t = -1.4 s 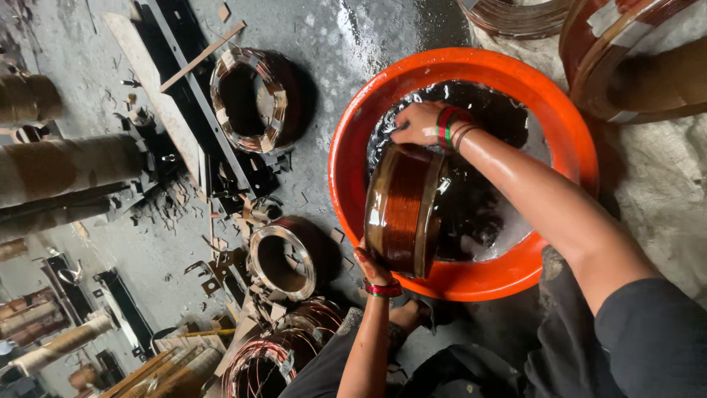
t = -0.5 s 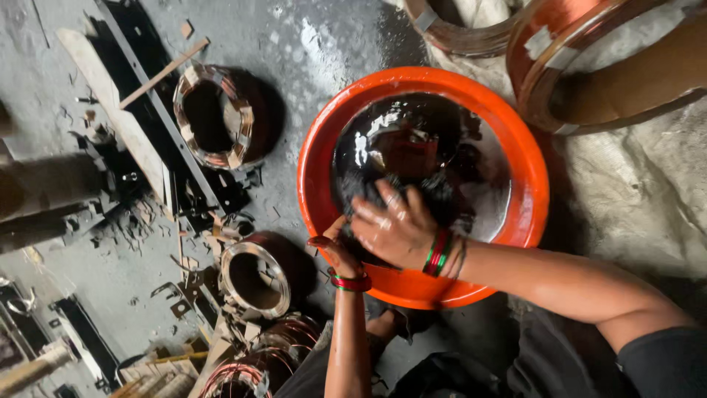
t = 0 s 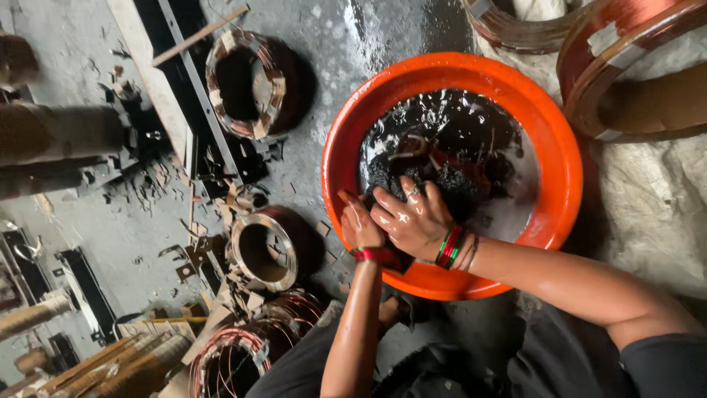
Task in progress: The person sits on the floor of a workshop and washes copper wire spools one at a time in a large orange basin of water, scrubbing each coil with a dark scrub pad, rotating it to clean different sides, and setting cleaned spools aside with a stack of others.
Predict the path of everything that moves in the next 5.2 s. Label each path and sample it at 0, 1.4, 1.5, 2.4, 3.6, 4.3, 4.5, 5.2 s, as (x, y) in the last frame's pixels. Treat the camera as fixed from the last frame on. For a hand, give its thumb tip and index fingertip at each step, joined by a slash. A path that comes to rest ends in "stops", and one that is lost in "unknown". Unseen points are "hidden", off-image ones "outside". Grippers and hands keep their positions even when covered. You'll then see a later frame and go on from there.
copper wire coil: (420, 177) (406, 209) (408, 208) (411, 208) (410, 183) (404, 194) (411, 196) (387, 193)
dark scrub pad: (420, 179) (417, 143) (397, 153) (390, 161) (377, 169) (384, 151) (419, 155) (486, 145)
left hand: (350, 203)/(360, 200) (354, 201)/(354, 214) (354, 196)/(354, 207) (354, 199)/(354, 210) (361, 201)/(371, 209) (351, 208)/(365, 217) (352, 214)/(363, 226) (341, 209)/(355, 227)
right hand: (385, 214)/(381, 203) (403, 144)/(407, 141) (394, 157)/(400, 156) (385, 166)/(386, 159) (371, 202)/(357, 175) (369, 183)/(362, 167) (374, 194)/(366, 175) (459, 180)/(456, 147)

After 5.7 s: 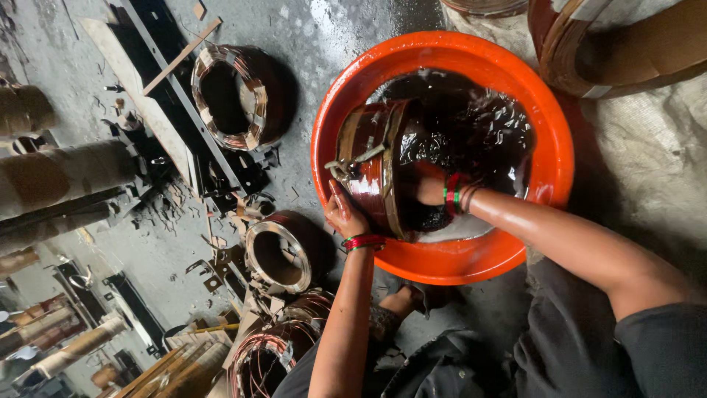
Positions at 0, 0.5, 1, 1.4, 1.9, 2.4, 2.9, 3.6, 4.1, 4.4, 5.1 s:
copper wire coil: (378, 168) (381, 172) (385, 167) (383, 168) (384, 162) (381, 174) (384, 171) (385, 163) (393, 155) (393, 157) (387, 168)
left hand: (333, 186)/(350, 206) (335, 190)/(354, 203) (341, 191)/(357, 206) (335, 193)/(355, 205) (344, 203)/(355, 211) (350, 210)/(359, 212) (337, 166)/(347, 168) (344, 188)/(354, 202) (366, 146)/(364, 159) (369, 156)/(364, 159) (355, 220)/(362, 211)
right hand: (409, 183)/(399, 178) (406, 192)/(400, 186) (408, 182)/(403, 174) (409, 217)/(401, 209) (402, 161)/(393, 147) (406, 222)/(397, 209) (401, 176)/(388, 159) (407, 218)/(408, 216) (399, 145)/(399, 139) (394, 157)/(396, 158) (460, 146)/(460, 113)

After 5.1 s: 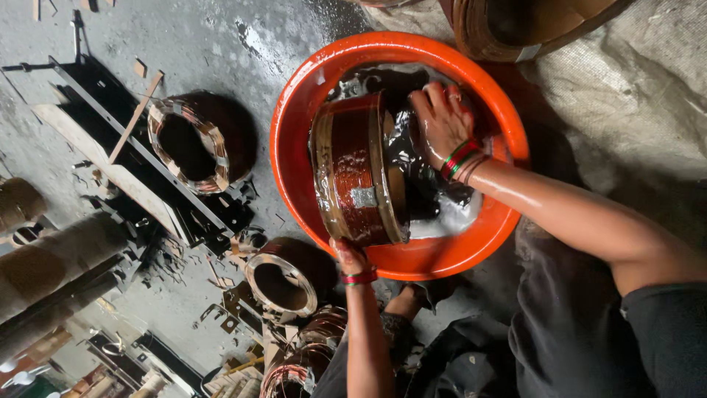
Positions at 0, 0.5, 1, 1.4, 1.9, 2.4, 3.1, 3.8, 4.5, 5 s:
copper wire coil: (359, 171) (369, 192) (356, 178) (356, 173) (359, 174) (356, 174) (350, 165) (362, 182) (353, 175) (357, 192)
dark scrub pad: (411, 138) (418, 136) hidden hidden hidden hidden hidden hidden hidden (365, 151)
left hand: (341, 232)/(346, 220) (307, 202)/(328, 194) (287, 158)/(307, 154) (288, 149)/(297, 141) (294, 150)/(309, 142) (291, 145)/(304, 141) (360, 237)/(359, 228) (291, 174)/(315, 198) (283, 170)/(304, 195) (282, 215)/(307, 207)
right hand: (422, 132)/(413, 100) (402, 135)/(385, 114) (385, 220)/(365, 212) (365, 158)/(355, 150) (384, 211)/(373, 205) (377, 207)/(364, 203) (379, 184)/(367, 178) (367, 195)/(351, 187) (369, 204)/(359, 202) (369, 156)/(371, 160)

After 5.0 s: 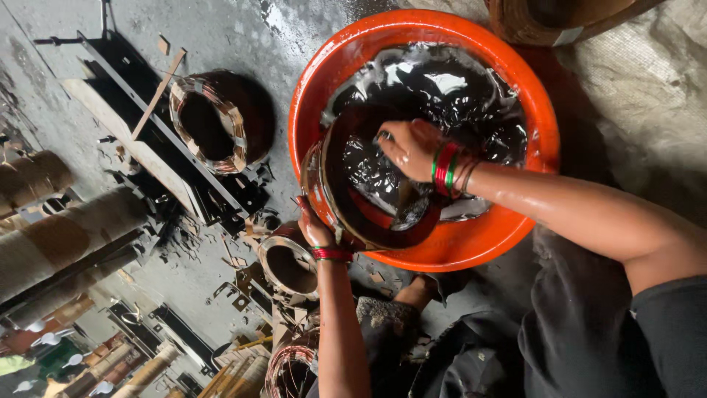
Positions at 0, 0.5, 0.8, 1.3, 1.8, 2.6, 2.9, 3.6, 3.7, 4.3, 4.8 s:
copper wire coil: (373, 179) (391, 184) (415, 182) (424, 182) (427, 158) (426, 120) (429, 125) (417, 132) (422, 129) (412, 135) (416, 128)
dark scrub pad: (384, 137) hidden hidden hidden hidden (386, 162) (443, 150) (438, 146) (436, 135) (444, 130) (440, 143)
left hand: (297, 198)/(322, 191) (357, 235)/(367, 225) (402, 219)/(415, 210) (402, 226)/(419, 209) (410, 201)/(429, 193) (376, 158)/(377, 150) (387, 156)/(381, 136) (391, 151)/(366, 141) (401, 154)/(373, 138) (383, 149)/(368, 134) (388, 145)/(370, 130)
right hand: (388, 143)/(390, 147) (393, 93)/(395, 82) (393, 88)/(392, 77) (390, 100)/(367, 93) (403, 80)/(388, 66) (385, 172)/(382, 159) (417, 185)/(409, 182) (398, 161)/(399, 155) (382, 142)/(386, 139) (404, 146)/(396, 140) (411, 166)/(408, 164)

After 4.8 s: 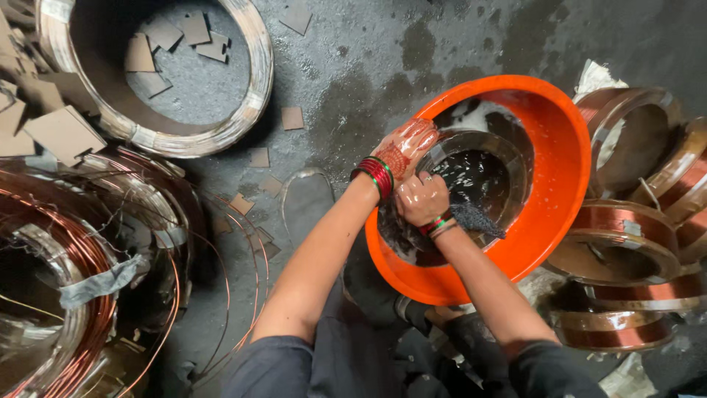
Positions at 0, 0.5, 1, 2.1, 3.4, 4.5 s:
dark scrub pad: (464, 214) (445, 183) (467, 183) (465, 222) (467, 210) (517, 119)
right hand: (404, 182)/(410, 181) (426, 153)/(430, 150) (483, 115)/(489, 123) (401, 194)/(404, 186) (429, 133)/(437, 133) (511, 101)/(513, 117)

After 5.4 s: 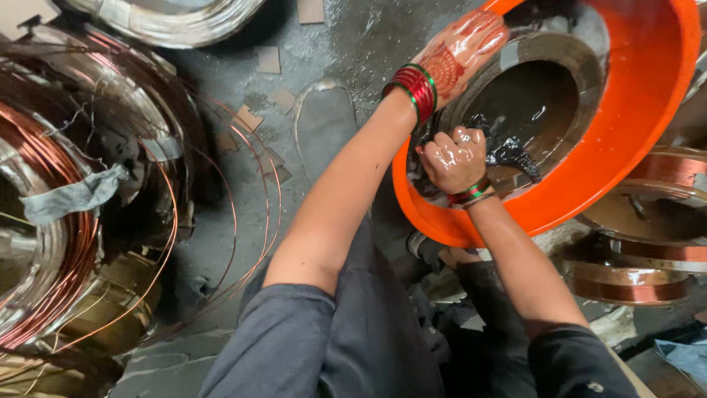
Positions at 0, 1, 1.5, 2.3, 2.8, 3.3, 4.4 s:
dark scrub pad: (503, 153) (509, 143) (535, 118) (498, 106) (491, 86) (547, 37) (520, 57)
left hand: (470, 74)/(497, 44) (458, 78)/(491, 42) (470, 128)/(461, 79) (463, 62)/(467, 60) (465, 61)/(473, 63) (473, 66)/(476, 53) (470, 87)/(470, 69)
right hand: (424, 146)/(439, 154) (427, 124)/(441, 129) (538, 94)/(547, 104) (484, 97)/(504, 92) (503, 49)/(513, 58) (537, 28)/(543, 41) (539, 25)/(549, 37)

